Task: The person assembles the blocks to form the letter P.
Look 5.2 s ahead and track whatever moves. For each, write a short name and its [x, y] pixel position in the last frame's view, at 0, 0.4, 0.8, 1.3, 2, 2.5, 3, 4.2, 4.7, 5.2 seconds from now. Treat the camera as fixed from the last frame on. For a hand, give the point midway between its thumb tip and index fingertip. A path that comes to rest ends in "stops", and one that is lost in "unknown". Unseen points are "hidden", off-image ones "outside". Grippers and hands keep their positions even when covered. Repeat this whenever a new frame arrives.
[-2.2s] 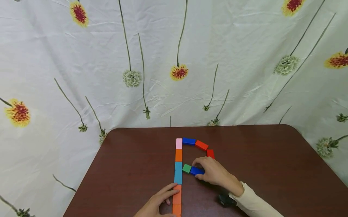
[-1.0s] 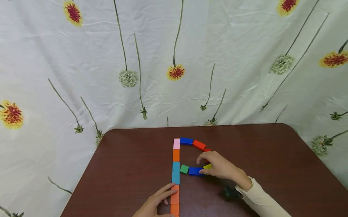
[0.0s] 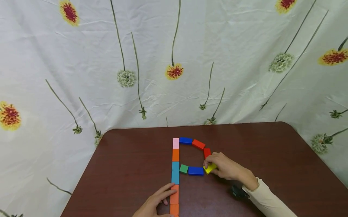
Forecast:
right hand: [201, 171] [202, 155] [202, 153] [203, 151] [197, 145] [195, 144] [196, 142] [187, 141] [188, 140] [200, 147]

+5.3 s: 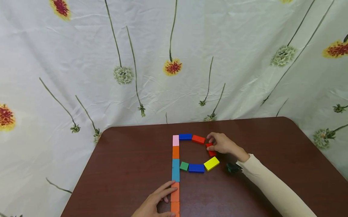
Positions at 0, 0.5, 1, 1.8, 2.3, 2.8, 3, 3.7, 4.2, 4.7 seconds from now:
right hand: [200, 144] [199, 142] [204, 155] [203, 160] [203, 158] unknown

